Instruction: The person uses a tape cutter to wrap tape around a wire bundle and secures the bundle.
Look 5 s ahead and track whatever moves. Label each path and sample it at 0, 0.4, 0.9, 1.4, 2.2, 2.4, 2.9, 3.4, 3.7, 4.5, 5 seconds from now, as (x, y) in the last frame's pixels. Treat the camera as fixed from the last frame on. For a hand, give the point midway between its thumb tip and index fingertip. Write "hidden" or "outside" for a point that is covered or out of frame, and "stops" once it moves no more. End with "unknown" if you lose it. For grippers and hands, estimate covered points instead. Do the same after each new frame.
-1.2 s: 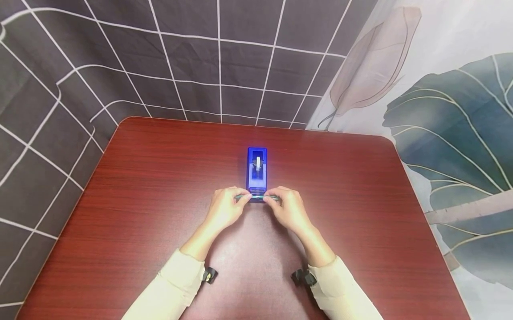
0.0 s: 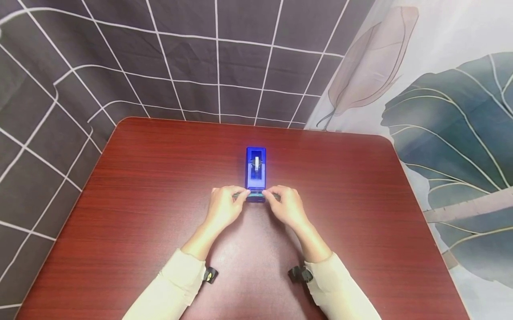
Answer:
left hand: (251, 192) (250, 192) (251, 192) (251, 193) (251, 193) (251, 193) (250, 188) (259, 183) stops

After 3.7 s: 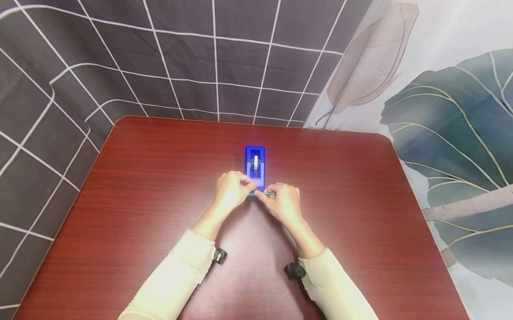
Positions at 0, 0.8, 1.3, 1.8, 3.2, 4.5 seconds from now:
left hand: (258, 183) (259, 184) (259, 183) (259, 184) (256, 194) (255, 198)

